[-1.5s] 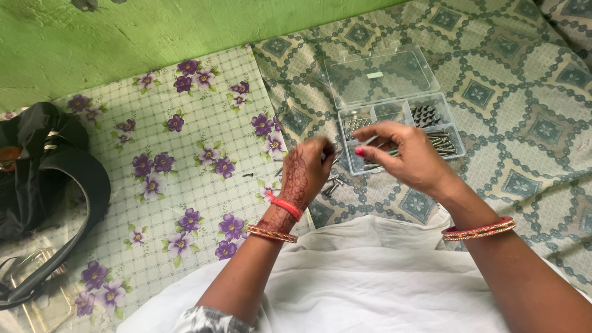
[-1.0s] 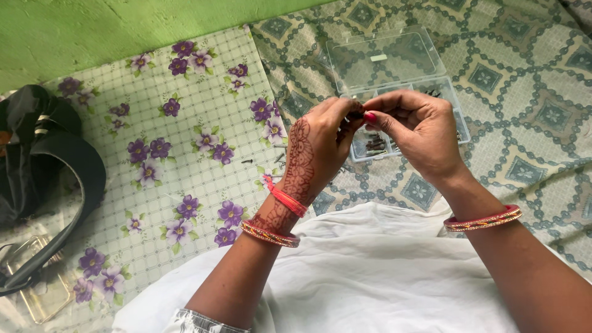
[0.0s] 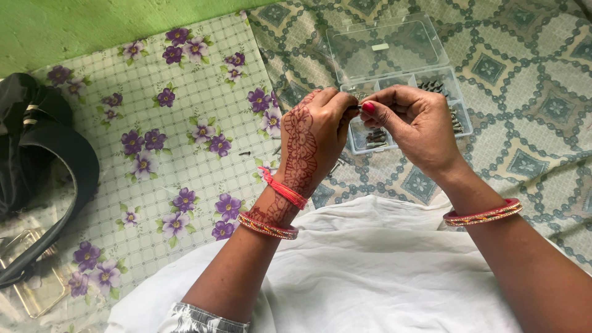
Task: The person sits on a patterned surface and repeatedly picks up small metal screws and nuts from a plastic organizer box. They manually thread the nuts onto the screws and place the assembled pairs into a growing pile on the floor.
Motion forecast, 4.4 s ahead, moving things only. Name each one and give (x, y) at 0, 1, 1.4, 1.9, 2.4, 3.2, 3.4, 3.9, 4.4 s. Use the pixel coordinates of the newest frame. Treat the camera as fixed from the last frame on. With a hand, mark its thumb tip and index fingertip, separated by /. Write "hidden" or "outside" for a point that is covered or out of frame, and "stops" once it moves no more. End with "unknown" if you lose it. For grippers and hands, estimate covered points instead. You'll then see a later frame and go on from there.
short silver screw: (360, 106) (359, 106) (381, 104) (388, 100) (385, 98) (363, 106) (362, 105) (360, 103) (365, 104)
left hand: (357, 108)/(352, 107) (357, 106)/(349, 105) (335, 135)/(334, 137) (321, 164)/(322, 164) (322, 157)/(320, 155) (352, 107)/(356, 105) (355, 108)/(358, 98) (351, 108)/(354, 99) (356, 112)/(359, 104)
right hand: (369, 108)/(364, 102) (368, 117)/(365, 103) (390, 110)/(387, 101) (395, 107)/(394, 97) (392, 104)/(390, 97) (373, 108)/(365, 105) (374, 107)/(367, 99) stops

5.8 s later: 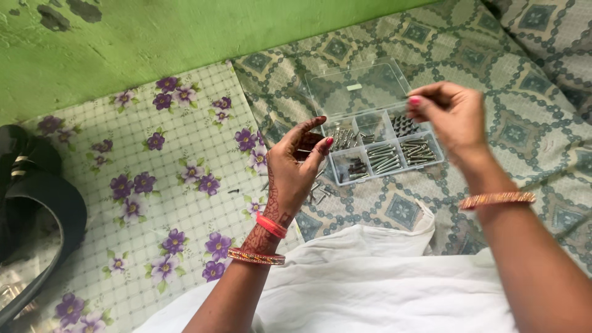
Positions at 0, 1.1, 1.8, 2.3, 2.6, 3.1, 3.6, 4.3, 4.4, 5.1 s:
short silver screw: (408, 98) (423, 114) hidden hidden hidden hidden hidden hidden hidden hidden
short silver screw: hidden hidden hidden hidden hidden hidden (319, 153) (328, 146) (329, 145) (341, 137)
long thin metal pin: (304, 151) (303, 152) (270, 170) hidden hidden hidden hidden hidden (312, 158) (310, 141)
left hand: (330, 139)/(323, 119) (329, 143)/(329, 131) (272, 173)/(267, 161) (280, 178)/(283, 177) (281, 169)/(282, 173) (286, 168)/(282, 167) (314, 151)/(310, 148) (340, 147)/(337, 137) (340, 145)/(339, 139) (333, 140)/(336, 132)
right hand: (413, 101)/(411, 97) (427, 113)/(427, 109) (347, 172)/(342, 161) (339, 165)/(334, 156) (338, 167)/(332, 161) (332, 173)/(328, 167) (332, 161)/(326, 154) (348, 143)/(344, 144) (350, 139)/(347, 140) (353, 138)/(345, 136)

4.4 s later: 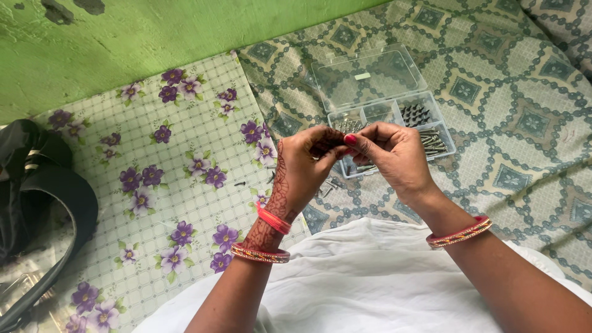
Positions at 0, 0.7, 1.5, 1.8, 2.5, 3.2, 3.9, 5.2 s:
short silver screw: (334, 145) (345, 137) (343, 137) (344, 138) (344, 139) (339, 137) (339, 136) (405, 110)
long thin metal pin: (315, 158) (314, 142) (313, 144) (313, 143) (315, 144) (310, 145) hidden (304, 144)
left hand: (344, 145)/(343, 139) (337, 141)/(340, 133) (338, 141)/(338, 131) (336, 142)/(340, 132) (340, 142)/(339, 134) (333, 137)/(336, 130) (331, 133)/(334, 128) (332, 135)/(330, 119)
right hand: (355, 139)/(351, 140) (357, 138)/(349, 137) (355, 140)/(349, 135) (354, 139)/(348, 136) (355, 141)/(349, 136) (350, 141)/(346, 134) (347, 140)/(345, 132) (407, 109)/(407, 102)

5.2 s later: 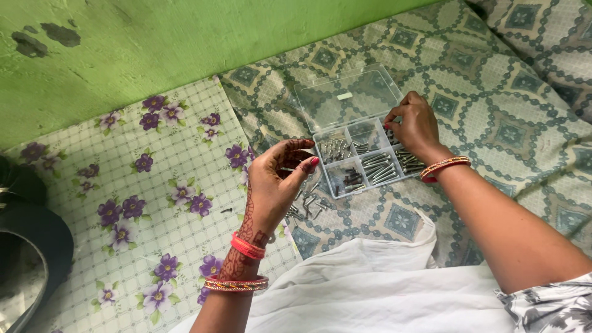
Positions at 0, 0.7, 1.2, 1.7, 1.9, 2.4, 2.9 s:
long thin metal pin: (288, 169) (286, 170) (270, 180) hidden hidden hidden (288, 178)
left hand: (315, 160)/(312, 144) (314, 163)/(312, 146) (283, 178)/(284, 172) (274, 195)/(273, 188) (277, 199)/(277, 188) (282, 201)/(276, 195) (301, 172)/(300, 165)
right hand: (389, 126)/(388, 120) (391, 121)/(391, 116) (382, 128)/(376, 116) (335, 175)/(327, 162) (328, 176)/(319, 165) (323, 182)/(314, 172) (328, 171)/(319, 157)

